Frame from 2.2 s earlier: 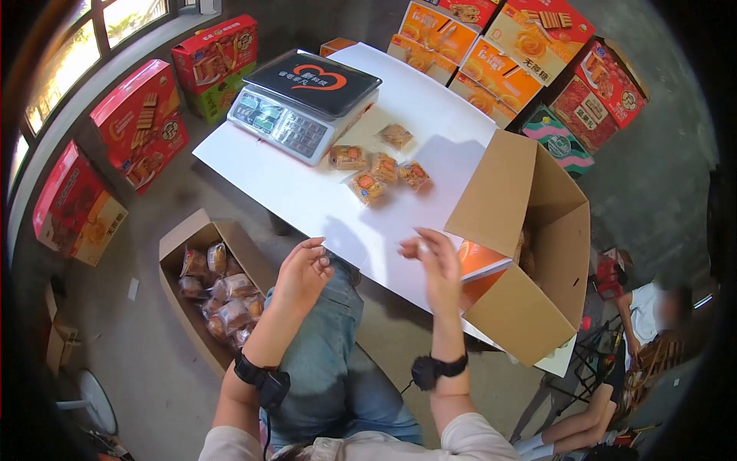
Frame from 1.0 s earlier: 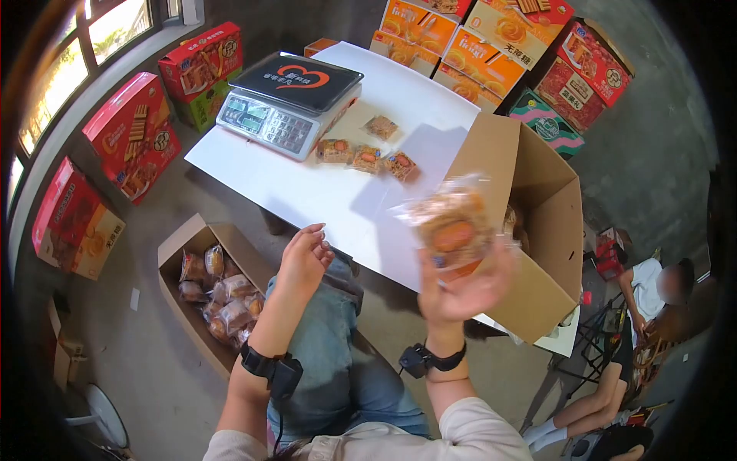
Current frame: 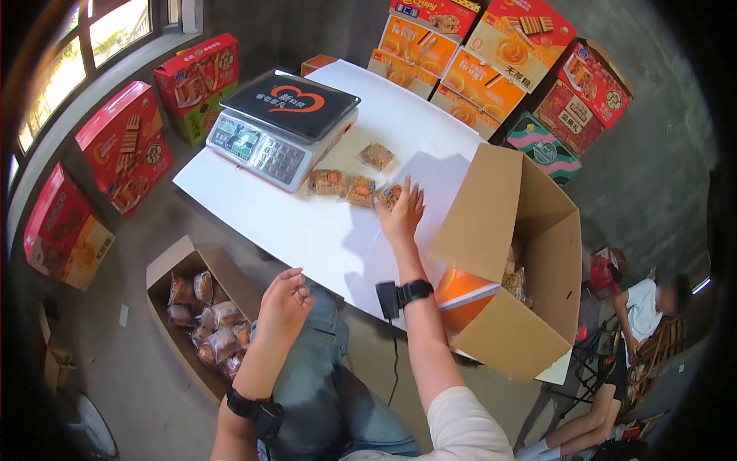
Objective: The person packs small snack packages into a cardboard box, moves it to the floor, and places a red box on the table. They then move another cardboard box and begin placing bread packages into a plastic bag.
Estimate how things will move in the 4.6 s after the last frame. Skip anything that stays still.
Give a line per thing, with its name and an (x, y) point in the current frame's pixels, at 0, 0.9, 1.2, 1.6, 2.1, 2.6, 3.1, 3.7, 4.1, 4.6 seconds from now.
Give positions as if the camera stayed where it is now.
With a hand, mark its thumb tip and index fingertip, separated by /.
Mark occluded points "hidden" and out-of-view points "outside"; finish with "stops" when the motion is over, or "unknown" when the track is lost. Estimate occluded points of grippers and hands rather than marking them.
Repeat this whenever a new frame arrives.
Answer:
wrapped square snack pack: (390, 197) (361, 313) (499, 316) hidden hidden hidden hidden hidden hidden hidden
wrapped square snack pack: (360, 190) (360, 190) (360, 190) (360, 190) (353, 188) (343, 252) (362, 303) (519, 271) hidden hidden
left hand: (296, 279)/(298, 270) (309, 353)/(312, 329) outside unknown
right hand: (377, 201)/(405, 177) (365, 326)/(365, 299) (521, 328)/(491, 305) (493, 327)/(476, 301) (344, 202)/(364, 172) (334, 270)/(346, 237) (360, 318)/(370, 289) (516, 281)/(533, 263) (506, 293)/(528, 274) (323, 192)/(339, 166)

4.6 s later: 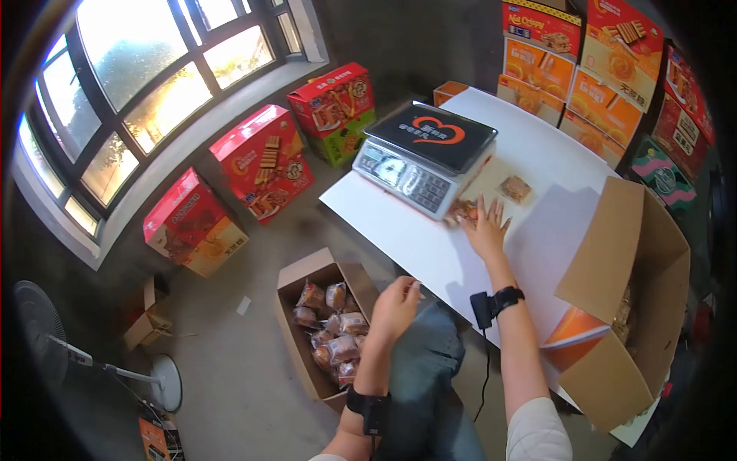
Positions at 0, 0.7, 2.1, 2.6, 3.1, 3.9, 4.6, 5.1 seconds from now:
wrapped square snack pack: (465, 212) (471, 308) hidden hidden hidden hidden hidden hidden
wrapped square snack pack: (515, 188) (515, 188) (515, 188) (507, 186) (500, 197) (513, 344) (537, 358) (512, 366)
left hand: (416, 285)/(415, 284) (413, 286)/(413, 285) (403, 292)/(397, 290) (377, 302)/(370, 297) (387, 305)/(380, 298) (375, 330)/(365, 318) (409, 360)/(414, 361) (491, 402)/(467, 393)
right hand: (466, 223)/(481, 198) (465, 328)/(478, 304) (505, 343)/(510, 328) (499, 195)/(514, 171) (487, 206)/(502, 181) (579, 351)/(540, 300) (592, 380)/(577, 326) (564, 430)/(580, 337)

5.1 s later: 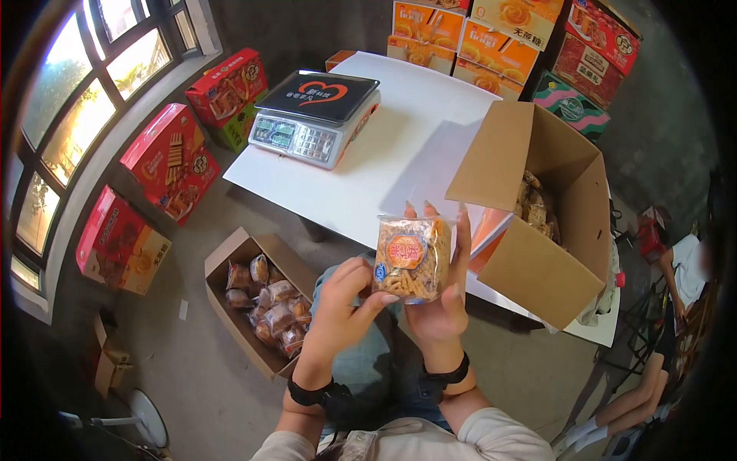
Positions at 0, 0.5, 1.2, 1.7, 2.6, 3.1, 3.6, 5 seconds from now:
wrapped square snack pack: (409, 258) (401, 279) (576, 215) hidden hidden hidden hidden hidden
orange cardboard box of snacks: (533, 210) (533, 210) (533, 210) (533, 210) (539, 209) (511, 172) (178, 288) (225, 384)
left hand: (399, 295)/(371, 291) (371, 314)/(347, 288) (335, 248)/(353, 249) (339, 250)/(354, 250) (502, 210)/(488, 201) (414, 267)/(388, 239) (125, 408)/(122, 379) (229, 431)/(230, 428)
right hand: (475, 290)/(460, 207) (430, 291)/(428, 241) (591, 254)/(592, 229) (610, 279)/(616, 268) (596, 256)/(592, 232) (622, 276)/(617, 231) (220, 292)/(199, 245) (251, 374)/(243, 353)

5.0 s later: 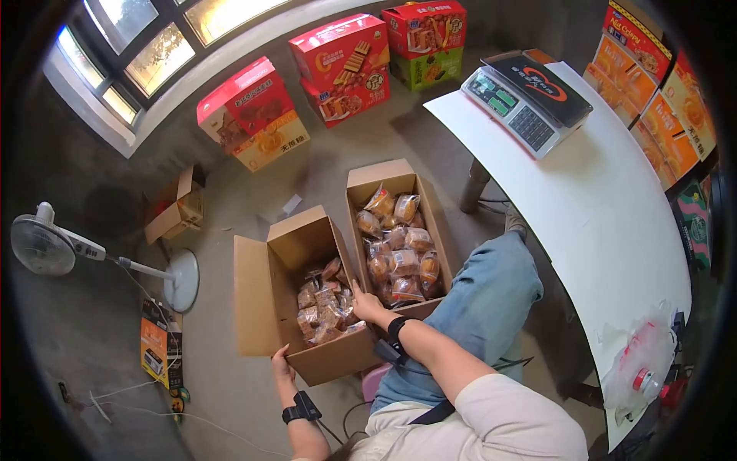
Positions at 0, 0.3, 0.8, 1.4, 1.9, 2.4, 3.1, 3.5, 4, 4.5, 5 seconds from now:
orange cardboard box of snacks: (309, 297) (311, 301) (320, 303) (318, 301) (315, 289) (296, 236) (388, 31) (191, 167) hidden (74, 373) (71, 367)
left hand: (285, 345)/(288, 342) (287, 345)/(288, 342) (292, 353)/(278, 336) (302, 352)/(295, 348) (293, 346)/(288, 340) (291, 341)/(286, 345) unknown
right hand: (353, 303)/(356, 279) (353, 309)/(354, 284) (348, 310)/(358, 291) (353, 325)/(358, 320) (361, 320)/(365, 301) (383, 271)/(375, 250) (645, 134)/(575, 98) unknown

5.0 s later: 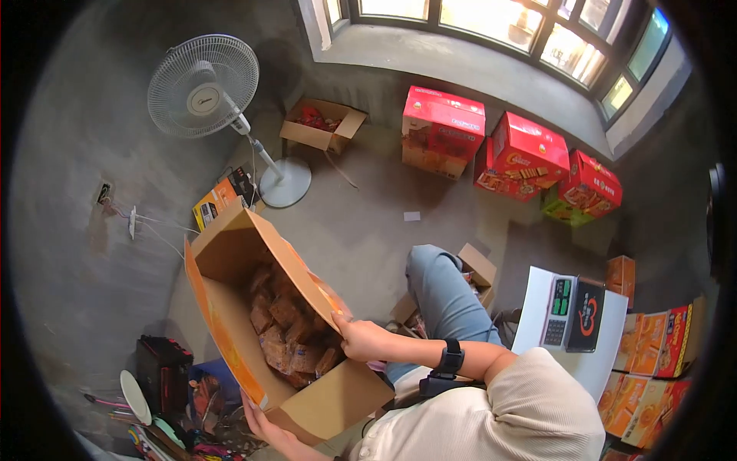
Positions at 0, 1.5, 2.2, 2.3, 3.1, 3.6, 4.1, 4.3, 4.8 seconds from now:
orange cardboard box of snacks: (286, 323) (455, 86) (445, 91) (448, 91) stops
red cardboard bread box: (472, 282) (472, 282) (472, 282) (472, 282) (472, 282) (463, 302) (465, 297) (481, 284) (534, 284)
pile of wrapped breads: (445, 304) (445, 304) (445, 304) (445, 304) (445, 304) (441, 300) (441, 293) (452, 282) (488, 284)
left hand: (251, 403)/(244, 389) (424, 40)/(422, 46) (411, 48)/(403, 49) (414, 41)/(406, 43) (479, 199)/(472, 199) (462, 262)/(469, 250) (478, 256)/(475, 251) (485, 237)/(481, 228) (516, 212)/(512, 203)
right hand: (347, 341)/(336, 310) (451, 102)/(460, 106) (428, 79)/(432, 103) (434, 81)/(437, 103) (415, 293)/(405, 298) (410, 316)/(402, 330) (410, 320)/(406, 323) (425, 317)/(418, 319) (468, 342)/(461, 346)

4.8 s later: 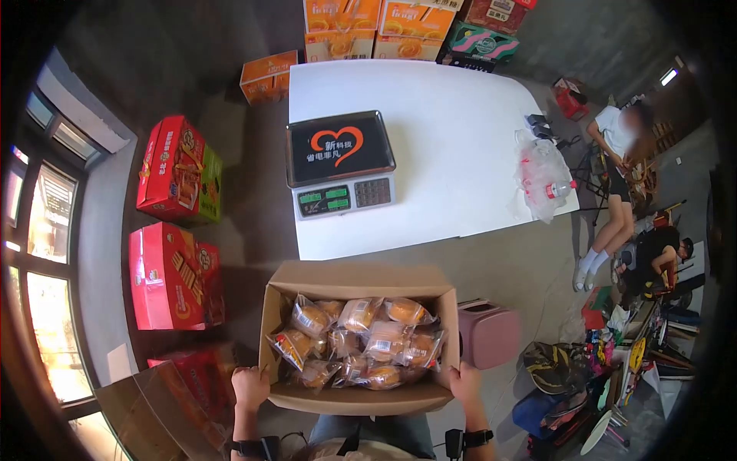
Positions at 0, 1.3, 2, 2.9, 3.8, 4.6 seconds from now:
red cardboard bread box: (359, 340) (467, 161) (470, 155) (473, 171) (456, 122) (476, 109)
pile of wrapped breads: (358, 342) (489, 135) (499, 122) (529, 114) (526, 74) (526, 74)
left hand: (266, 371)/(259, 377) (445, 145)/(441, 156) (474, 140)/(474, 149) (536, 122)/(538, 124) (453, 43)/(437, 36) (484, 56)/(468, 37)
right hand: (451, 368)/(458, 373) (520, 189)/(519, 189) (514, 179)/(512, 182) (507, 178)/(501, 182) (496, 171)/(490, 180) (505, 173)/(498, 181)

